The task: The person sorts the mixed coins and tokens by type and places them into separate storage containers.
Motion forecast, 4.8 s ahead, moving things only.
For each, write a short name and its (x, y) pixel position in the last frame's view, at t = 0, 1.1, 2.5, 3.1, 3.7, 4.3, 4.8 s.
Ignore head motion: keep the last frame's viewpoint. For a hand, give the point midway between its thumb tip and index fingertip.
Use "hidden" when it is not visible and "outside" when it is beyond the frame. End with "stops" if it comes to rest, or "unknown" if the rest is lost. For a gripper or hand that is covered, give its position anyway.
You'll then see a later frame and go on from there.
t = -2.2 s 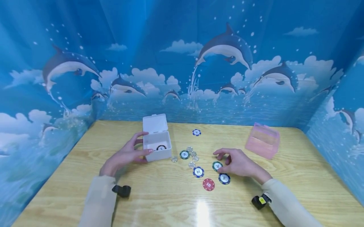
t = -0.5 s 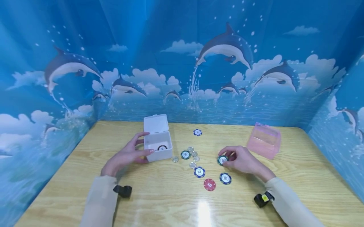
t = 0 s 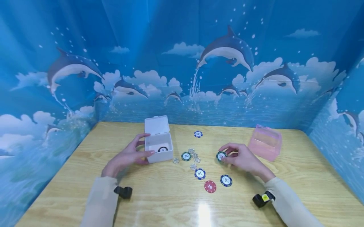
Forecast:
green poker chip: (221, 156) (209, 144) (181, 142) (171, 141) (158, 151) stops
right hand: (220, 156) (208, 143) (181, 140) (171, 140) (170, 139) (175, 139) (184, 141)

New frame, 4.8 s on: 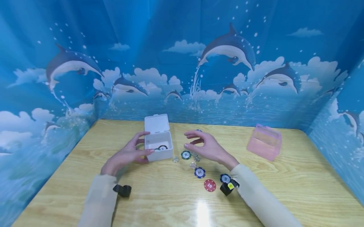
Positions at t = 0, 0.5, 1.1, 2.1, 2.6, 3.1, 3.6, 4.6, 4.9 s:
dark blue poker chip: (225, 179) (225, 179) (225, 179) (225, 179) (225, 179) (225, 179) (225, 178) (229, 174) (229, 173)
right hand: (184, 140) (193, 144) (205, 150) (224, 167) (224, 176) (223, 176) (224, 177) (226, 177) (226, 174)

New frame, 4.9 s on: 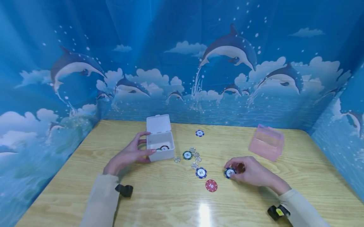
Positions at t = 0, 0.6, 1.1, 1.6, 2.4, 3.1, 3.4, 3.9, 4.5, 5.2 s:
dark blue poker chip: (230, 173) (229, 173) (228, 171) (227, 165) (223, 147) (216, 142) (211, 140) (203, 137) (191, 137) (180, 140)
right hand: (227, 174) (228, 174) (227, 171) (227, 163) (223, 146) (217, 141) (213, 138) (204, 135) (193, 135) (181, 137)

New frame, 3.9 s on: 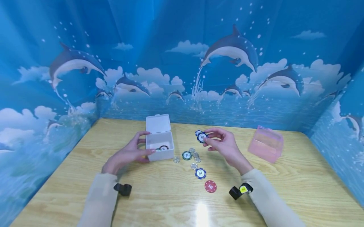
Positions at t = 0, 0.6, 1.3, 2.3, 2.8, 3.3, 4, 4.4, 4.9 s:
dark blue poker chip: (202, 137) (191, 137) (180, 140) (171, 141) (158, 150) stops
right hand: (204, 135) (193, 135) (181, 138) (171, 138) (172, 138) (175, 141) (187, 148) (194, 152) (200, 159)

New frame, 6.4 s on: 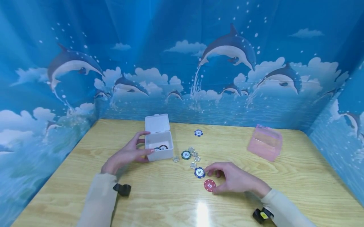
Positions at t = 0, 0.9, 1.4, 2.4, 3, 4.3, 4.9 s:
red poker chip: (210, 185) (209, 184) (211, 183) (212, 175) (212, 165) (200, 149) (192, 145)
right hand: (207, 183) (207, 183) (209, 185) (211, 177) (210, 164) (201, 147) (192, 142)

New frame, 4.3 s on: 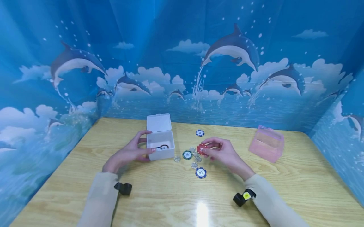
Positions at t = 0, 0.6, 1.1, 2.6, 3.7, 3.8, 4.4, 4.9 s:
red poker chip: (202, 149) (193, 145) (186, 142) (172, 138) hidden hidden hidden hidden
right hand: (202, 147) (194, 142) (185, 140) (170, 136) (172, 136) (172, 136) (182, 140) (189, 142)

